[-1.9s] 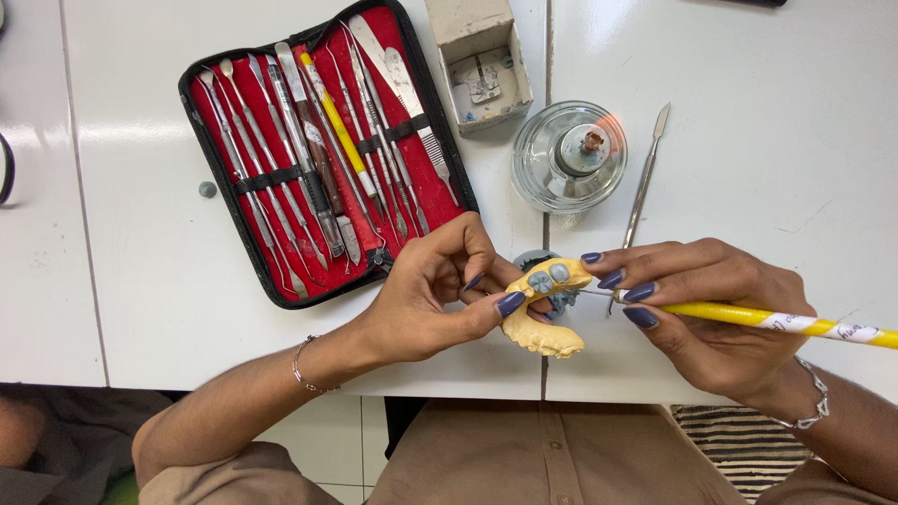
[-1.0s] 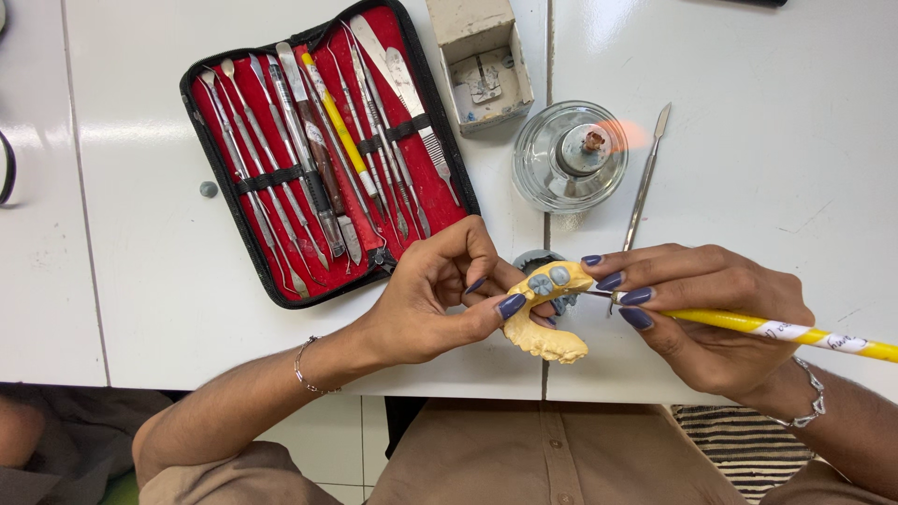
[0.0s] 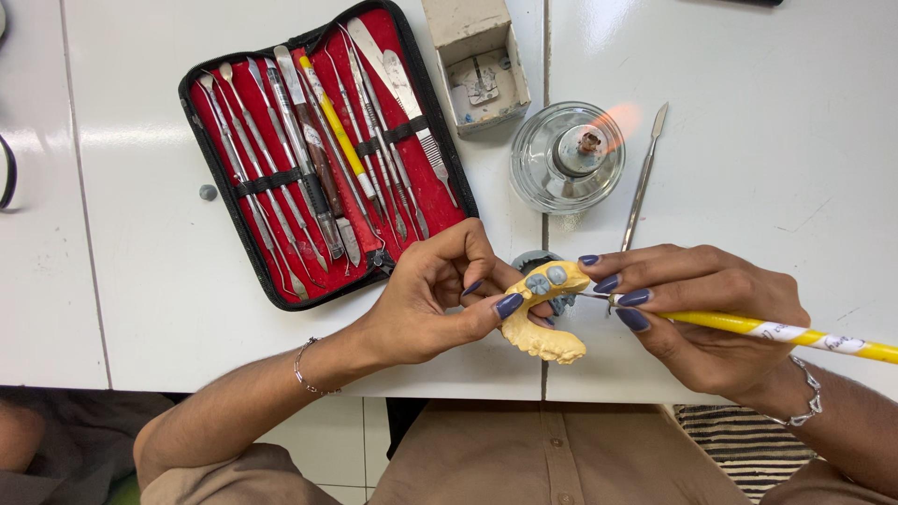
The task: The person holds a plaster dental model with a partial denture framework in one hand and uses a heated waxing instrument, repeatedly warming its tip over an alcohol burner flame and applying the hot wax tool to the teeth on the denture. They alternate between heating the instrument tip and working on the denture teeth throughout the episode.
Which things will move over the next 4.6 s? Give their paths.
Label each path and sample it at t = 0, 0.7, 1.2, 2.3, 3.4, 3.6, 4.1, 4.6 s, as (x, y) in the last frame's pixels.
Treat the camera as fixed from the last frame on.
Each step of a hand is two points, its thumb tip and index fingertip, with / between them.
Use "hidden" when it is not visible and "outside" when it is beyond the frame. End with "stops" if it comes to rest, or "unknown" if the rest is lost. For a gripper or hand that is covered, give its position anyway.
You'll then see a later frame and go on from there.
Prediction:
yellow plaster dental model: (537, 307) (533, 306) (527, 304) (546, 277) (518, 282) (524, 283) (518, 273) (511, 282)
yellow-handled craft knife: (751, 328) (796, 236) (669, 178) (678, 172) stops
double-ended steel waxing instrument: (637, 203) (637, 203) (637, 203) (886, 198) (787, 129) (789, 125) (790, 135) (790, 136)
left hand: (499, 301)/(468, 281) (489, 300)/(462, 279) (486, 296)/(457, 278) (509, 300)/(498, 238) (485, 306)/(478, 243) (492, 318)/(497, 233) (496, 304)/(521, 220) (488, 296)/(509, 222)
right hand: (624, 313)/(650, 295) (716, 225)/(710, 229) (672, 190)/(700, 178) (879, 156)/(870, 154) (772, 138)/(744, 139) (777, 128)/(754, 140) (774, 141)/(755, 140) (768, 141)/(749, 140)

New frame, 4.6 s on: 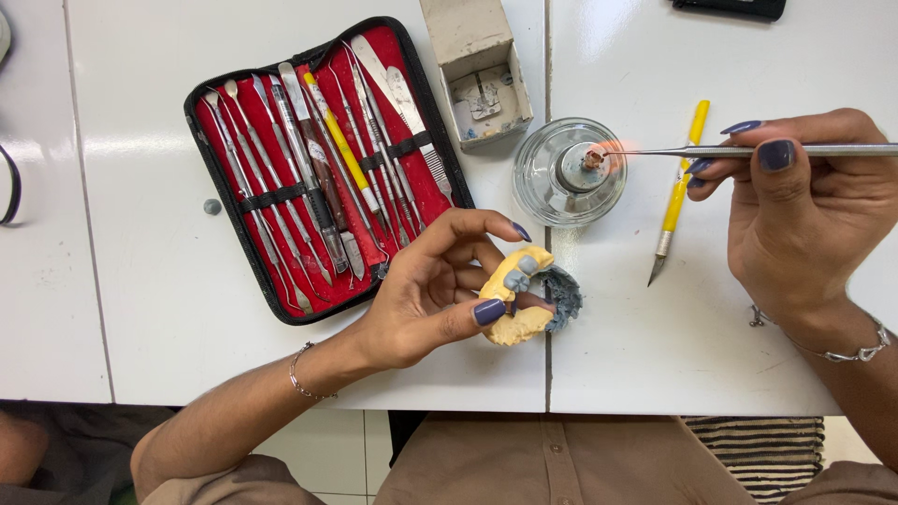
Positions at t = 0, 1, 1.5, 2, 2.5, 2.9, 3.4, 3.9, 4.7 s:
yellow plaster dental model: (515, 295) (539, 311) (541, 306) (529, 293) (529, 296) (529, 297) (527, 299) (537, 299) (535, 297)
double-ended steel waxing instrument: (793, 151) (790, 157) (785, 161) (769, 174) (738, 205) (725, 199) (801, 185) (785, 187) (734, 301)
left hand: (492, 309)/(512, 234) (516, 345)/(540, 253) (515, 337)/(542, 241) (495, 312)/(523, 231) (507, 323)/(524, 236) (508, 323)/(524, 237) (510, 332)/(526, 237) (520, 333)/(501, 276) (513, 329)/(494, 278)
right hand: (769, 154)/(750, 152) (761, 161)/(747, 157) (759, 163)/(747, 162) (752, 157)/(735, 205) (654, 210)/(646, 226) (649, 206)/(640, 225) (788, 181)/(752, 193) (770, 183)/(736, 179) (684, 289)/(682, 276)

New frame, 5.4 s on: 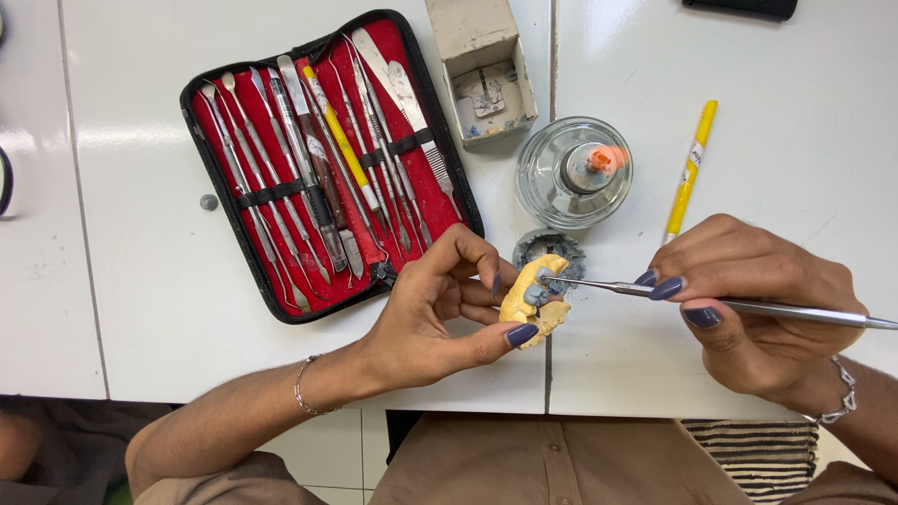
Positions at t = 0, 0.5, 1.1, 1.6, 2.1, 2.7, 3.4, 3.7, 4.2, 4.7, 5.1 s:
left hand: (513, 330)/(492, 279) (513, 329)/(489, 286) (519, 333)/(493, 290) (522, 339)/(489, 295) stops
right hand: (692, 294)/(687, 280) (690, 305)/(685, 284) (692, 303)/(686, 279) (693, 300)/(689, 277) (686, 307)/(684, 287) (695, 303)/(691, 283) (693, 304)/(691, 287) (694, 315)/(691, 294) (696, 315)/(693, 294) (699, 306)/(697, 290) (709, 307)/(700, 290)

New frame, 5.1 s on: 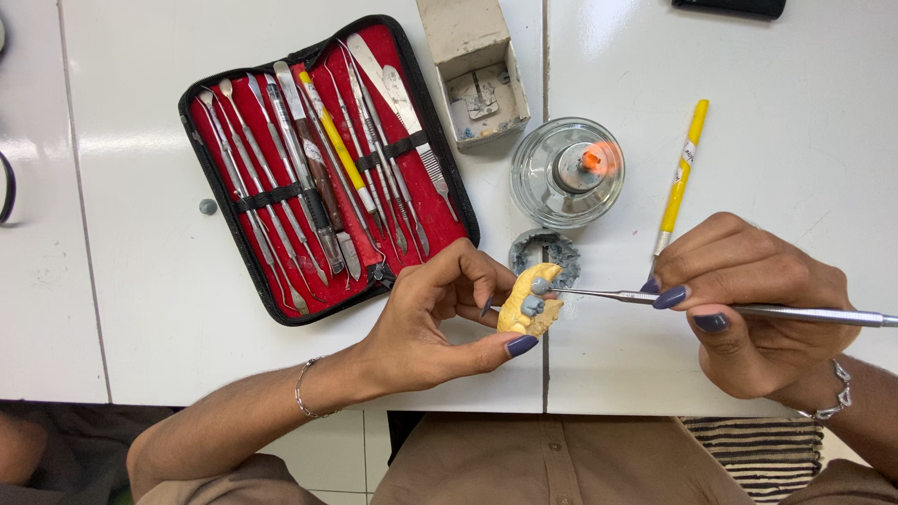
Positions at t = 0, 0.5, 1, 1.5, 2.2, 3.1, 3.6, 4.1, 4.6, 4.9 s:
double-ended steel waxing instrument: (744, 309) (761, 219) (766, 206) (769, 204) (726, 175) (710, 176) (781, 194) (778, 192) (795, 224) (752, 260)
left hand: (514, 339)/(485, 299) (490, 308)/(492, 257) (492, 304)/(496, 258) (492, 304)/(494, 261) (486, 296)/(488, 258) (488, 299)/(488, 258) (502, 301)/(527, 226) (501, 275)/(507, 257) (497, 270)/(483, 264) (492, 266)/(482, 263)
right hand: (703, 304)/(695, 288) (723, 213)/(736, 203) (732, 209)/(731, 190) (737, 202)/(732, 185) (685, 189)/(667, 204) (654, 200)/(642, 216) (759, 201)/(736, 184) (752, 192)/(732, 179) (771, 218)/(746, 211) (706, 259)/(692, 246)

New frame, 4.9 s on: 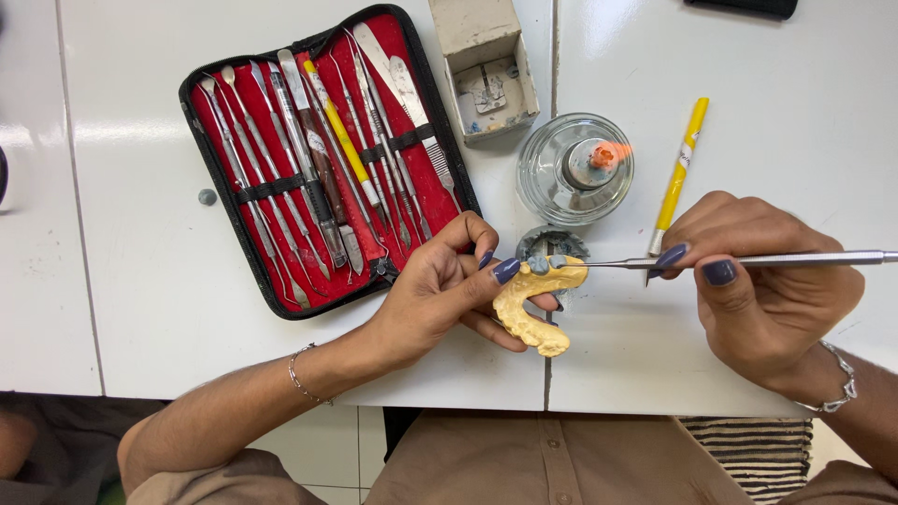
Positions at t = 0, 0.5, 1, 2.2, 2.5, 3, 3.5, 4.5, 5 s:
double-ended steel waxing instrument: (758, 261) (755, 274) (756, 275) (757, 284) (758, 283) (758, 281) (762, 278) (759, 285) (758, 297)
left hand: (494, 263)/(484, 259) (495, 264)/(484, 259) (497, 265)/(483, 261) (501, 268)/(485, 264) (502, 269)/(488, 264) (502, 272)/(487, 265) (503, 274)/(490, 266) stops
right hand: (711, 259)/(696, 246) (695, 266)/(690, 255) (703, 269)/(692, 256) (701, 276)/(693, 268) (702, 274)/(694, 266) (705, 273)/(697, 265) (702, 271)/(696, 260) (705, 273)/(695, 270) (697, 285)/(683, 279)

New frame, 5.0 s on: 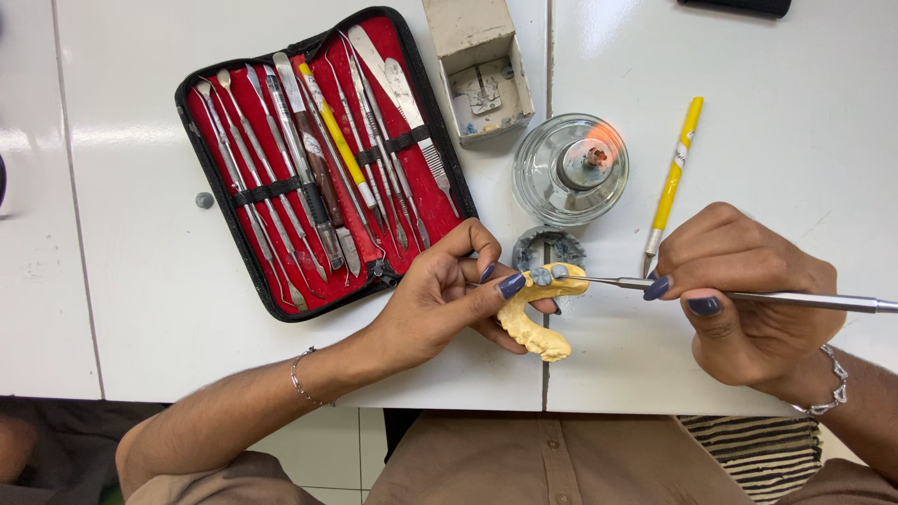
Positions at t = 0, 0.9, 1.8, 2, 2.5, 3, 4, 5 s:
yellow plaster dental model: (536, 307) (545, 299) (544, 317) (541, 327) (548, 334) (536, 326) (524, 330) (524, 338)
double-ended steel waxing instrument: (755, 296) (795, 255) (766, 221) (766, 222) (771, 216) (770, 213) (745, 191) (788, 197)
left hand: (505, 278)/(490, 270) (511, 303)/(502, 272) (526, 360)/(547, 273) (526, 369)/(548, 285) (530, 366)/(545, 286) (522, 364)/(554, 279) (482, 360)/(558, 277) (525, 327)/(581, 291)
right hand: (693, 284)/(680, 278) (763, 259)/(771, 236) (740, 220)/(730, 204) (740, 218)/(729, 199) (745, 215)/(750, 197) (740, 207)/(735, 196) (734, 178)/(695, 228) (780, 195)/(735, 193)

